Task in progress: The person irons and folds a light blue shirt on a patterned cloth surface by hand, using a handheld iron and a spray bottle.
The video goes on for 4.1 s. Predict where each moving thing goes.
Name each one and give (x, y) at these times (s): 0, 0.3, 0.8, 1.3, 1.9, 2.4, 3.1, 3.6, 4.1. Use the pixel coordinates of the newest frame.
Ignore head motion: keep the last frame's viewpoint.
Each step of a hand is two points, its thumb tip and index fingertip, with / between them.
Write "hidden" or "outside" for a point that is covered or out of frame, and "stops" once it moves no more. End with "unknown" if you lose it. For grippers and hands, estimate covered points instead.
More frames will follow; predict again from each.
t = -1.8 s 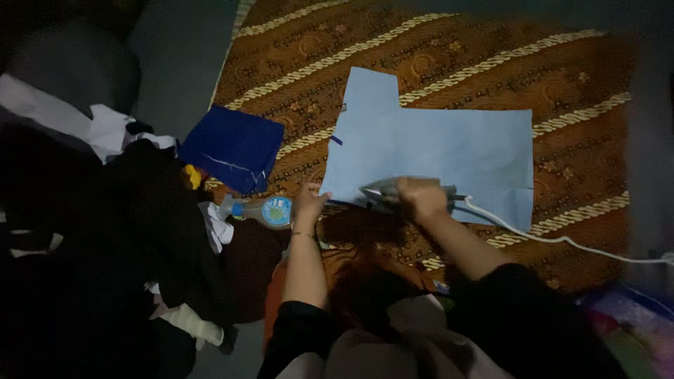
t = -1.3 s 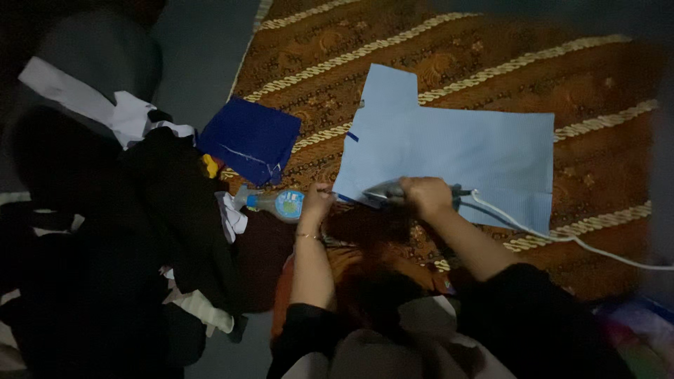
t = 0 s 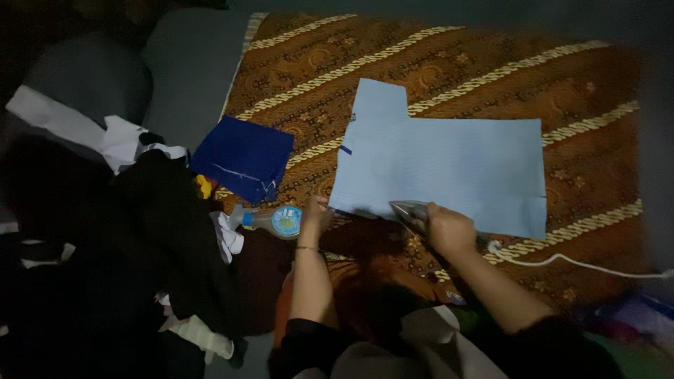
corded clothes iron: (434, 224) (403, 201) (529, 220) (419, 196) (398, 168) (418, 207) (428, 221) (463, 206) (482, 213)
left hand: (332, 211)/(325, 203) (330, 209)/(322, 202) (336, 209)/(326, 200) (368, 202)/(356, 181) (369, 204)/(352, 181) stops
right hand: (418, 221)/(436, 216) (382, 197)/(398, 188) (507, 223)/(528, 211) (405, 186)/(416, 181) (395, 157)/(398, 156) (414, 197)/(421, 195) (410, 216)/(426, 207) (443, 209)/(449, 199) (457, 217)/(467, 200)

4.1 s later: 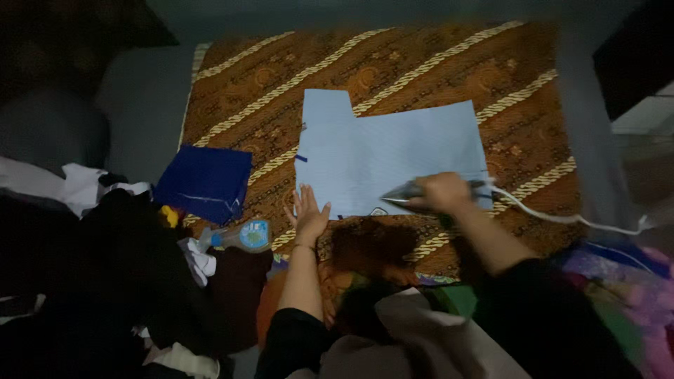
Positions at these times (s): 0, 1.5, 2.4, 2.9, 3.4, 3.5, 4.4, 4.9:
light blue shirt: (388, 161) (388, 161) (397, 152) (393, 155) (397, 151) (393, 148) (395, 181) (392, 175)
corded clothes iron: (430, 196) (476, 193) (533, 183) (542, 173) (553, 173) stops
left hand: (330, 205)/(307, 186) (327, 205)/(308, 186) (311, 204)/(325, 203) (351, 195)/(353, 173) (313, 118)/(298, 107) (308, 109)/(296, 104) (303, 163)/(293, 160) (300, 155)/(287, 149)
right hand: (410, 204)/(417, 187) (456, 195)/(461, 185) (530, 176)/(555, 180) (542, 164)/(566, 168) (465, 114)/(464, 99) (456, 112)/(453, 90) (474, 158)/(488, 158) (477, 140)/(490, 130)

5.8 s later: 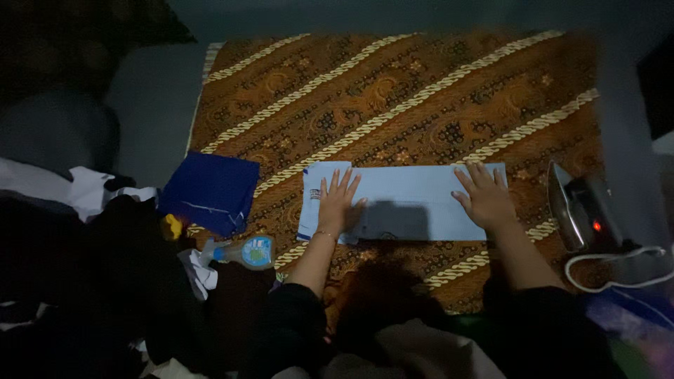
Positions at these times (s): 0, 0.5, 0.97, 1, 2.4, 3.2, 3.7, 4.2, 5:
spray bottle with blue label: (244, 253) (230, 254) (326, 246) (346, 253) (420, 224) (529, 219) (415, 262) (282, 248) (282, 248)
left hand: (365, 199)/(359, 173) (273, 230)/(236, 226) (351, 264)/(327, 248) (370, 273)/(347, 255) (424, 263)/(428, 259) (427, 265)/(430, 263) (424, 294)/(416, 278) (302, 252)/(297, 250) (404, 242)/(386, 209)
right hand: (454, 194)/(458, 169) (493, 217)/(504, 209) (405, 262)/(404, 247) (401, 262)/(399, 245) (398, 225)/(402, 213) (515, 208)/(523, 212) (429, 273)/(428, 225) (494, 198)/(512, 205) (495, 178)/(512, 159)

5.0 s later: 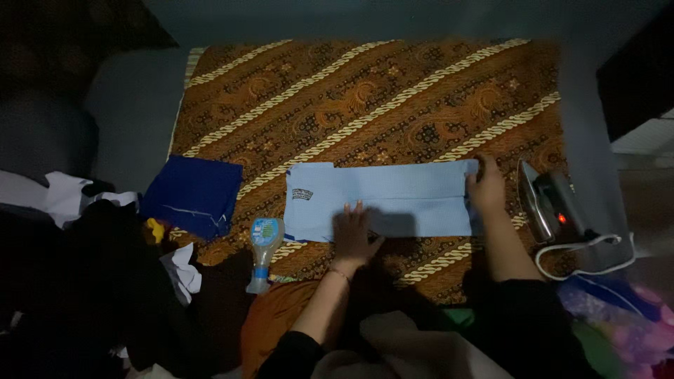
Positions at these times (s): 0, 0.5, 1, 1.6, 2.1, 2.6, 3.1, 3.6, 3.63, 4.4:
light blue shirt: (381, 199) (385, 200) (380, 211) (376, 209) (396, 199) (387, 202) (382, 203) (381, 202) (381, 204) (377, 209)
corded clothes iron: (548, 203) (544, 197) (368, 185) (332, 172) (327, 173) (430, 183) (445, 183) (444, 185) (442, 184) (355, 179)
left hand: (383, 239)/(366, 207) (372, 234)/(359, 204) (336, 221)/(311, 203) (331, 211)/(303, 200) (337, 217)/(314, 205) (340, 224)/(314, 204) (339, 222)/(311, 205) (343, 224)/(314, 206) (343, 224)/(313, 206) (341, 217)/(310, 202)
right hand: (469, 175)/(483, 157) (542, 184)/(570, 187) (350, 193)/(366, 168) (316, 182)/(338, 170) (311, 180)/(325, 163) (411, 190)/(422, 176) (427, 188)/(452, 175) (423, 188)/(442, 175) (422, 187)/(442, 174) (337, 186)/(356, 171)

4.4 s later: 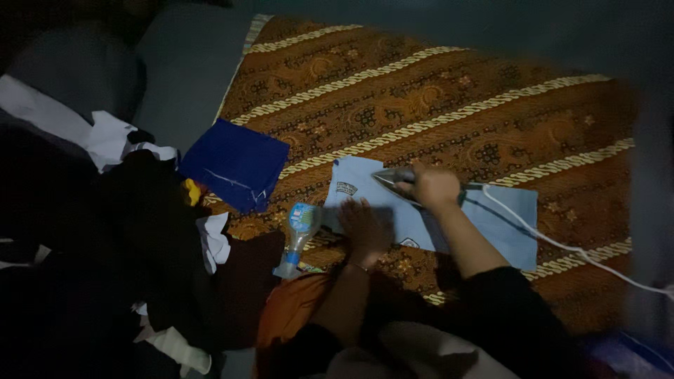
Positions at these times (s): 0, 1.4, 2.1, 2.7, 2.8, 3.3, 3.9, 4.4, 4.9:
light blue shirt: (425, 219) (427, 217) (447, 213) (442, 213) (439, 210) (428, 215) stops
corded clothes iron: (419, 185) (474, 206) (396, 179) (398, 182) (383, 175) (475, 203) (512, 221) (505, 215) (455, 195)
right hand: (396, 189)/(418, 177) (452, 216)/(472, 203) (376, 180)/(394, 168) (376, 186)/(394, 173) (363, 179)/(380, 164) (452, 208)/(472, 197) (492, 228)/(508, 213) (485, 224)/(502, 205) (434, 199)/(450, 183)

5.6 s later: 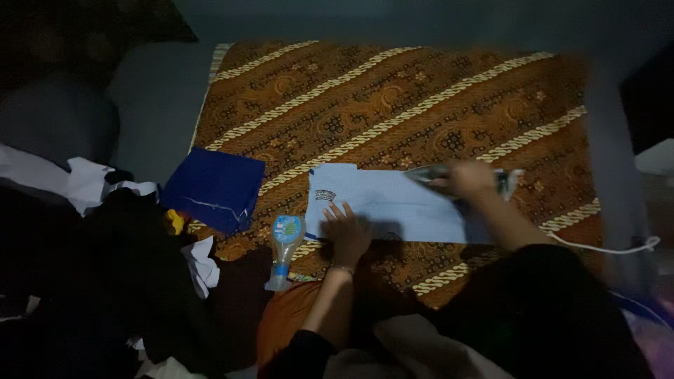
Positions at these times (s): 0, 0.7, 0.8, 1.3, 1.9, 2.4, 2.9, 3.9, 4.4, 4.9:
corded clothes iron: (453, 180) (559, 215) (559, 215) (559, 215) (502, 202) (467, 225) (482, 238) (344, 210) (359, 226) (432, 240)
left hand: (372, 222)/(344, 202) (375, 228)/(345, 206) (375, 228)/(345, 206) (377, 229)/(344, 207) (376, 228)/(343, 206) (375, 229)/(343, 206) (330, 213)/(305, 200) (316, 234)/(313, 235) (319, 235)/(313, 238) (322, 200)/(321, 194)
right hand: (433, 186)/(451, 175) (475, 213)/(486, 210) (448, 225)/(454, 213) (512, 201)/(514, 188) (482, 204)/(507, 190) (448, 230)/(468, 219) (479, 237)/(495, 228) (330, 205)/(347, 196) (342, 226)/(355, 214) (428, 236)/(452, 231)

